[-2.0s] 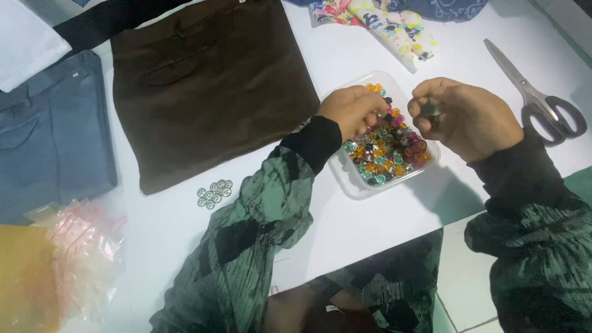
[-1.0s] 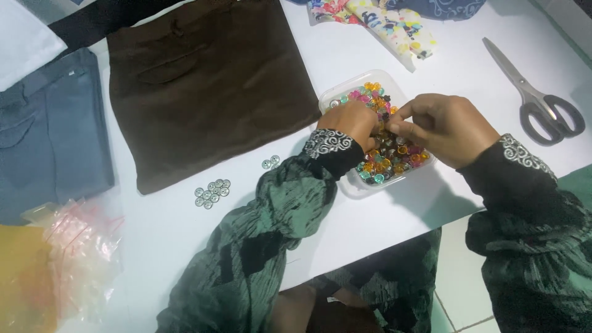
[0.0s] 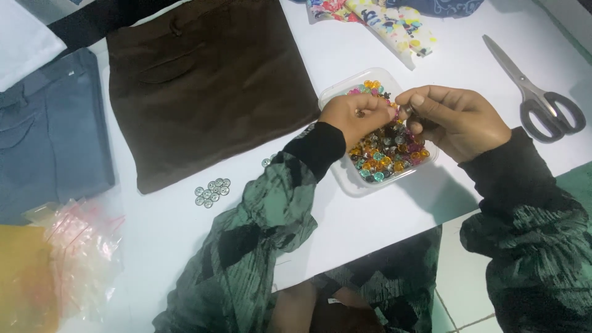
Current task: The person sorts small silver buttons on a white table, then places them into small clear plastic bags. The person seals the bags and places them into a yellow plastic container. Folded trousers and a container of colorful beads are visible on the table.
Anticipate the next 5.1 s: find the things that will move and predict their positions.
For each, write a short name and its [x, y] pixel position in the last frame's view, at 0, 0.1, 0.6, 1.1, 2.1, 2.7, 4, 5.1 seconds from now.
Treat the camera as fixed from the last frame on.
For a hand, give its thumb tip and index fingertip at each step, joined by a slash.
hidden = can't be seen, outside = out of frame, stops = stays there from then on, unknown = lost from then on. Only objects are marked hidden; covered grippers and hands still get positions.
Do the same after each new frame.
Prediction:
handful of silver buttons: hidden hidden [372, 111] [369, 123] hidden [352, 127] [271, 188] [271, 188]
left hand: [392, 112]/[388, 113] [389, 108]/[390, 109] [372, 105]/[389, 100] [380, 126]/[380, 128] [392, 98]/[402, 107] [366, 91]/[382, 112] [215, 189]/[234, 174] [243, 198]/[233, 190]
right hand: [415, 100]/[396, 103] [415, 101]/[395, 104] [404, 127]/[399, 121] [390, 142]/[392, 135] [430, 99]/[412, 115] [411, 109]/[397, 115] [281, 160]/[266, 154] [273, 191]/[262, 187]

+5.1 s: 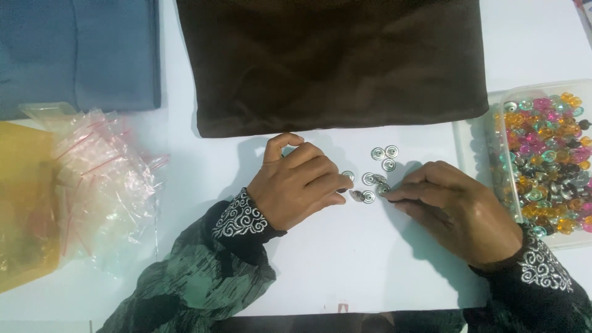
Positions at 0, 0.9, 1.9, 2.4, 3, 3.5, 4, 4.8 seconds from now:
handful of silver buttons: [369, 187] [369, 187] [369, 187] [369, 187] [366, 193] [363, 200] [363, 200] [384, 173]
left hand: [346, 195]/[343, 184] [363, 195]/[359, 198] [344, 182]/[349, 171] [343, 180]/[353, 170] [336, 172]/[350, 172] [337, 172]/[349, 170] [335, 171]/[349, 166] [335, 169]/[349, 163]
right hand: [401, 207]/[387, 195] outside [409, 166]/[407, 158] [377, 172]/[371, 166] [375, 197]/[365, 178] [382, 171]/[379, 162] [363, 186]/[350, 181] [379, 175]/[379, 157]

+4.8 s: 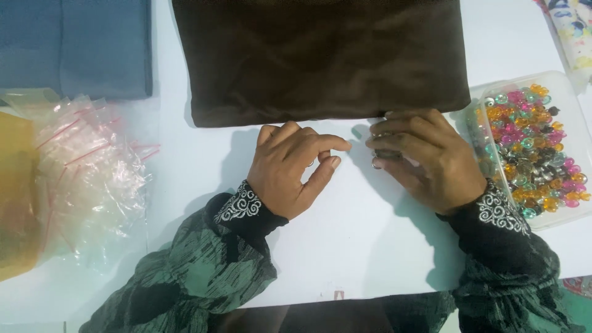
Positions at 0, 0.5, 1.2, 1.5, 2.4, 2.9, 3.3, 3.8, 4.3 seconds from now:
small clear zip bag: hidden hidden hidden hidden [46, 260] [56, 262] [26, 295] [163, 150] [210, 117]
handful of silver buttons: [377, 159] [384, 157] [394, 143] [397, 138] stops
left hand: [331, 155]/[345, 149] [296, 121]/[309, 112] [316, 134]/[334, 124] [304, 219]/[318, 175] [65, 283]/[40, 284] [70, 282]/[42, 285] [35, 307]/outside [125, 164]/[156, 159] [206, 118]/[204, 116]
right hand: [372, 162]/[372, 144] [362, 165]/[355, 144] [365, 167]/[359, 143] [371, 161]/[365, 136] [49, 251]/[36, 219] [48, 245]/[41, 232] [16, 256]/[21, 245] [198, 148]/[206, 140] [235, 115]/[244, 94]

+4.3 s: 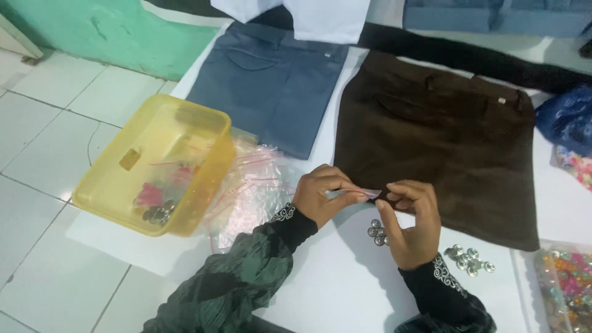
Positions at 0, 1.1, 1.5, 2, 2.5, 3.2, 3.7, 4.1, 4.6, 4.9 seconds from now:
small clear zip bag: [364, 194] [363, 198] [351, 208] [359, 202] [356, 199] [349, 202] [352, 198] [350, 204] [343, 192] [346, 196]
left hand: [364, 195]/[362, 193] [361, 199]/[361, 200] [362, 209]/[351, 202] [360, 205]/[355, 201] [358, 206]/[349, 199] [348, 215]/[355, 188] [363, 212]/[364, 176] [360, 200]/[364, 189] [362, 200]/[357, 193] [368, 207]/[360, 198]
right hand: [379, 199]/[392, 190] [380, 195]/[377, 193] [367, 202]/[362, 194] [365, 203]/[370, 199] [365, 204]/[366, 208] [352, 219]/[354, 206] [358, 211]/[355, 203] [346, 221]/[341, 205] [385, 211]/[383, 196] [380, 240]/[367, 220]

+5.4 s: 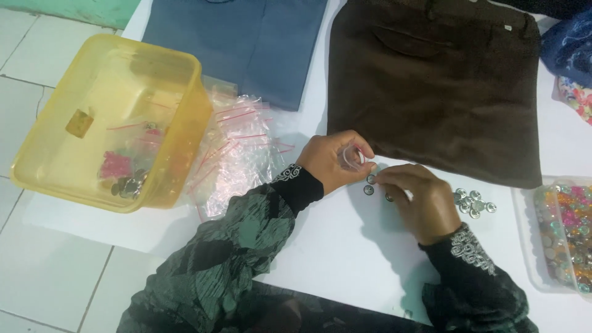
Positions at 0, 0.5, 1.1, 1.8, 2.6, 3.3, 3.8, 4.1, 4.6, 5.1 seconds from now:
right hand: [385, 185]/[376, 179] [358, 152]/[351, 148] [370, 199]/[364, 187] [391, 182]/[381, 180] [390, 200]/[380, 176] [397, 199]/[390, 196] [358, 164]/[352, 158] [374, 197]/[362, 188] [379, 212]/[368, 209] [394, 182]/[386, 177]

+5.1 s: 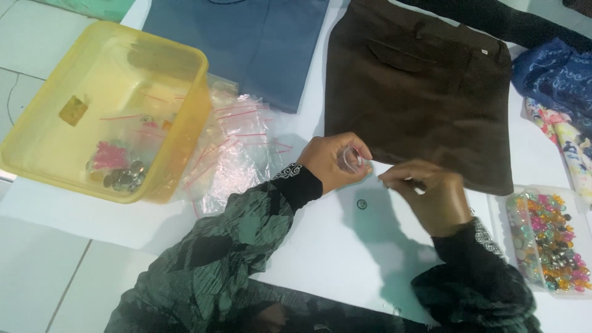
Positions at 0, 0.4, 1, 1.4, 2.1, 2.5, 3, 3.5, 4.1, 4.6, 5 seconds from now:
small clear zip bag: [351, 158] [351, 161] [347, 152] [352, 157] [370, 152] [386, 171] [390, 159] [384, 159] [375, 174] [381, 168] [381, 168]
cluster of silver buttons: hidden hidden hidden hidden hidden [373, 188] [369, 184] [366, 183] [362, 195] [367, 191] [368, 190]
left hand: [366, 171]/[366, 159] [369, 170]/[363, 161] [367, 166]/[362, 152] [365, 170]/[366, 156] [376, 178]/[372, 144] [384, 187]/[383, 165] [386, 186]/[382, 165] [379, 181]/[377, 164] [379, 168]/[376, 166] [380, 158]/[378, 162] [381, 160]/[379, 164]
right hand: [390, 183]/[383, 177] [356, 151]/[347, 148] [365, 205]/[359, 206] [379, 183]/[372, 185] [388, 155]/[390, 151] [404, 159]/[402, 157] [398, 167]/[397, 167] [393, 169]/[386, 167] [385, 170]/[382, 171] [399, 162]/[378, 167] [394, 165]/[386, 169]

